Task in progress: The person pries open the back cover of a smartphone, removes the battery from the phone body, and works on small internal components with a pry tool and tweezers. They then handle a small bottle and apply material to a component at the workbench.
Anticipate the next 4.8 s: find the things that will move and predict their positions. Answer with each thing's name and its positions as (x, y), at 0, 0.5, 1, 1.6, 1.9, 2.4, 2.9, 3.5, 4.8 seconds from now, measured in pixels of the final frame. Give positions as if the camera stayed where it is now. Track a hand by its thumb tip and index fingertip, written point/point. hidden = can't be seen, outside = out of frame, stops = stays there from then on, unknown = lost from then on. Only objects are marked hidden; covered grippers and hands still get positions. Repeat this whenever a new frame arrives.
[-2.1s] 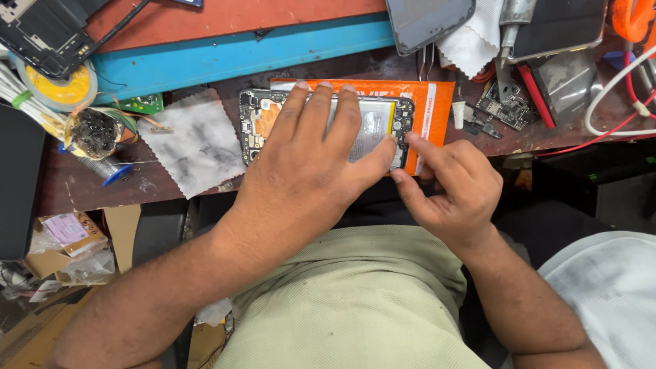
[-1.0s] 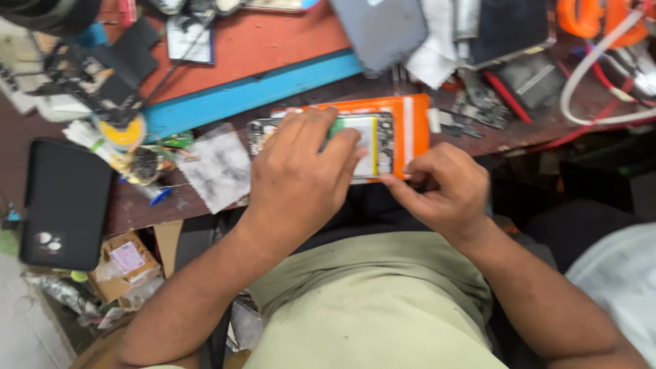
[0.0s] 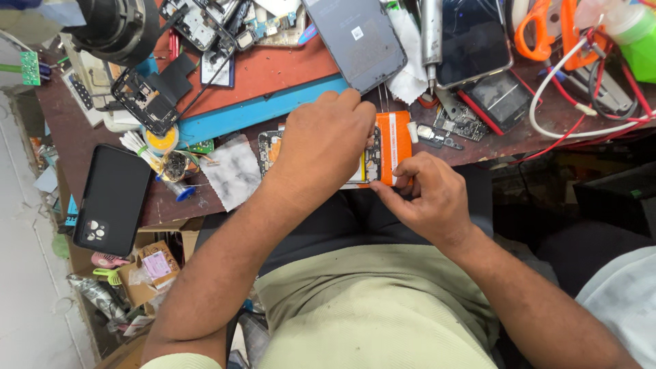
grey phone back cover: (355, 37) (355, 37) (336, 8) (239, 2) (223, 55) stops
curved metal tweezers: (382, 94) (382, 94) (382, 94) (382, 94) (380, 28) (414, 79) (483, 92) (466, 184) (477, 97)
left hand: (366, 136)/(358, 128) (367, 140)/(363, 133) (356, 67)/(343, 84) (241, 69)/(242, 27) (373, 194)/(342, 135) (365, 199)/(345, 136) (366, 199)/(348, 127) (375, 193)/(346, 126) (375, 194)/(347, 127)
right hand: (374, 184)/(403, 174) (377, 181)/(403, 175) (379, 179)/(403, 173) (371, 97)/(385, 76) (386, 82)/(413, 70) (441, 116)/(444, 100) (436, 126)/(446, 111) (412, 165)/(449, 161) (414, 120)/(447, 103)

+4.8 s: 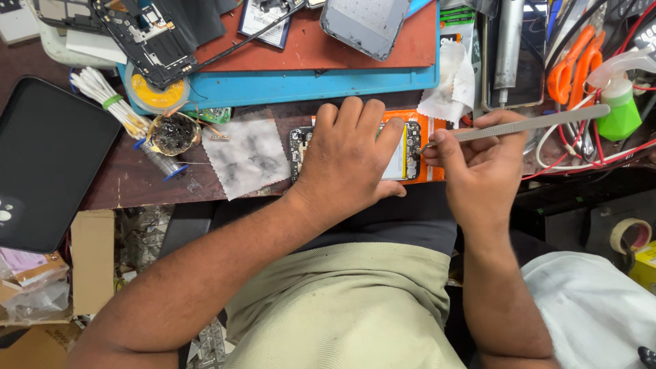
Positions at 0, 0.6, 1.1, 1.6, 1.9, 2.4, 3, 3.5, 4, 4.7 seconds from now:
opened smartphone with exposed battery: (356, 153) (355, 153) (352, 153) (350, 152) (349, 152) (343, 151) (342, 150) (353, 157) (345, 149) (341, 152)
curved metal tweezers: (518, 126) (494, 128) (519, 165) (515, 124) (499, 111) (442, 82) (430, 83) (483, 108) (486, 210) (484, 207)
left hand: (397, 198)/(390, 127) (393, 202)/(389, 133) (385, 203)/(385, 137) (370, 205)/(388, 140) (368, 206)/(387, 142) (357, 205)/(378, 149) (356, 207)/(382, 147) (367, 188)/(390, 146) (333, 134)/(323, 125) (379, 208)/(390, 128)
right hand: (444, 132)/(478, 124) (447, 133)/(483, 116) (447, 150)/(495, 154) (440, 140)/(487, 124) (437, 139)/(475, 116) (418, 125)/(431, 82) (411, 119)/(416, 84) (442, 129)/(487, 103) (435, 189)/(480, 185) (432, 178)/(442, 170)

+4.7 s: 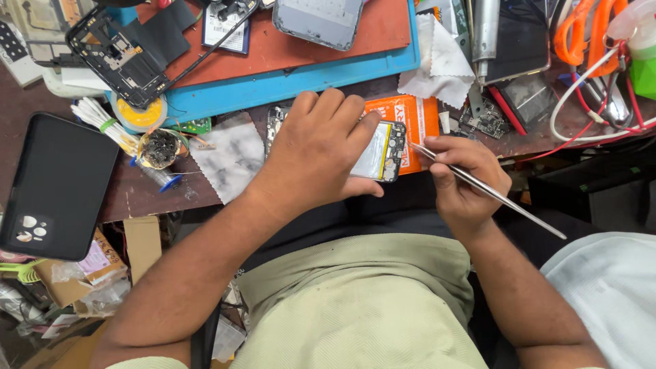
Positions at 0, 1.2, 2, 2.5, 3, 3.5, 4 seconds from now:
curved metal tweezers: (489, 191) (470, 187) (501, 162) (504, 138) (498, 131) (490, 132) (510, 181)
left hand: (373, 199)/(372, 116) (371, 197)/(367, 125) (373, 195)/(360, 131) (373, 193)/(362, 131) (372, 194)/(362, 130) (372, 191)/(385, 120) (370, 191)/(380, 136)
right hand: (427, 163)/(441, 154) (414, 149)/(429, 146) (436, 143)/(463, 137) (440, 127)/(463, 121) (442, 125)/(465, 122) (439, 127)/(466, 124) (449, 157)/(486, 153)

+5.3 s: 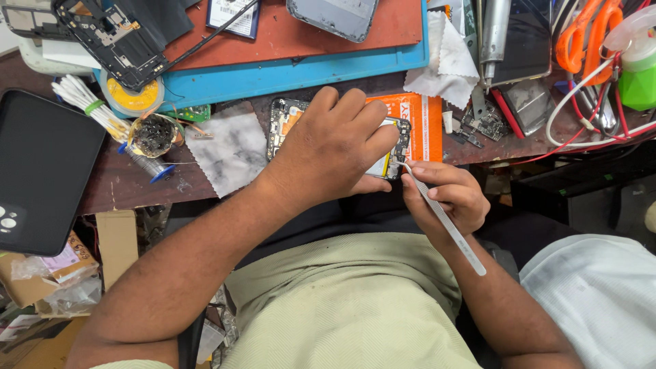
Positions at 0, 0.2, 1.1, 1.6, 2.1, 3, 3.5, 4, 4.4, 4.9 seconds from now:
curved metal tweezers: (444, 217) (441, 217) (431, 222) (439, 219) (433, 219) (444, 219) (513, 263) (509, 266) (558, 257) (568, 288)
small black circuit board: (400, 150) (400, 150) (400, 150) (400, 150) (400, 150) (403, 145) (438, 188) (452, 211) (455, 246) (466, 277)
left hand: (382, 187)/(377, 139) (384, 185)/(377, 139) (383, 190)/(381, 154) (383, 190)/(377, 156) (377, 193)/(376, 157) (392, 164)/(399, 117) (418, 219)/(419, 160) (431, 203)/(437, 229) (433, 256)/(435, 273) (435, 297)/(441, 311)
right hand: (404, 181)/(436, 190) (401, 177)/(432, 189) (397, 179)/(423, 200) (403, 176)/(425, 194) (400, 179)/(422, 198) (414, 182)/(436, 195) (509, 233)/(507, 215) (438, 227)/(454, 218) (487, 270)/(461, 255) (502, 310)/(467, 277)

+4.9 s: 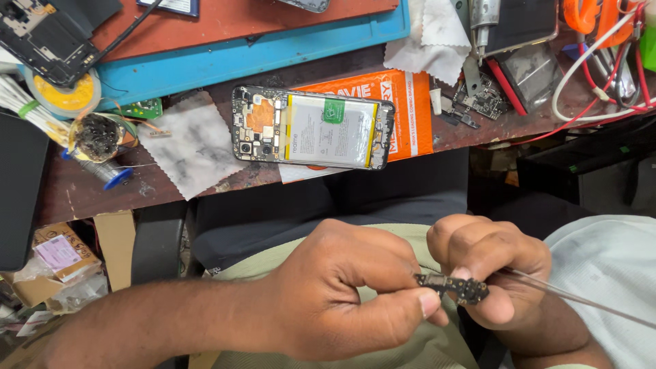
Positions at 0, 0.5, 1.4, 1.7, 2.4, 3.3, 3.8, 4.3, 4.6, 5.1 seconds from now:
curved metal tweezers: (574, 297) (577, 315) (456, 332) (453, 319) (507, 164) outside stops
small black circuit board: (452, 287) (458, 303) (439, 279) (436, 270) hidden (373, 124) (426, 121) (496, 128) (514, 143) (524, 187)
green spray bottle with clear trigger: (649, 43) (649, 43) (649, 43) (649, 43) (649, 43) outside (647, 25) outside outside (529, 242)
left hand: (417, 310)/(425, 325) (428, 326)/(406, 328) (414, 247)/(440, 217) (406, 235)/(434, 212) (381, 165)/(381, 151) (354, 139)/(356, 121) (403, 138)/(411, 119) (480, 137)/(477, 136) (497, 148)/(490, 143) (506, 188)/(504, 185)
right hand: (497, 321)/(459, 280) (503, 337)/(465, 292) (454, 258)/(465, 266) (459, 256)/(468, 260) (446, 166)/(472, 122) (621, 15)/outside (613, 27)/outside outside outside (536, 223)/(541, 183)

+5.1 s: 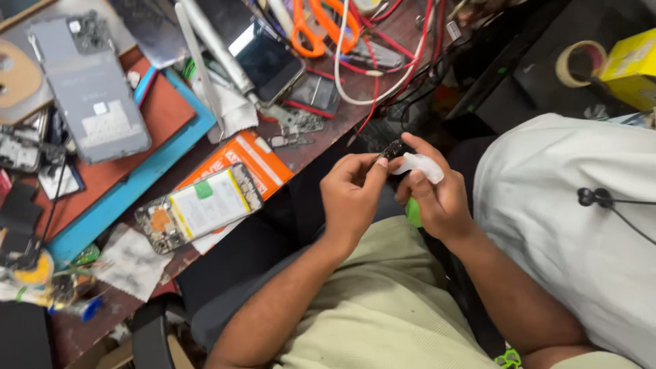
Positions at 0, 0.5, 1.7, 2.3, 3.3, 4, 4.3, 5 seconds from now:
small black circuit board: (393, 151) (331, 171) (376, 153) (377, 148) (378, 149) (377, 149) (378, 149) (382, 154)
green spray bottle with clear trigger: (418, 190) (343, 188) (385, 164) (385, 157) (384, 160) (381, 164) (381, 162) (387, 174)
left hand: (381, 160)/(383, 158) (328, 184)/(326, 179) (374, 157)/(378, 159) (378, 153)/(383, 151) (376, 151)/(382, 151) (376, 151)/(380, 150) (378, 154)/(380, 150) (378, 163)/(375, 153)
right hand: (413, 173)/(409, 140) (340, 187)/(340, 138) (380, 160)/(382, 128) (378, 154)/(378, 126) (379, 157)/(377, 128) (380, 160)/(378, 129) (381, 158)/(381, 125) (384, 172)/(381, 141)

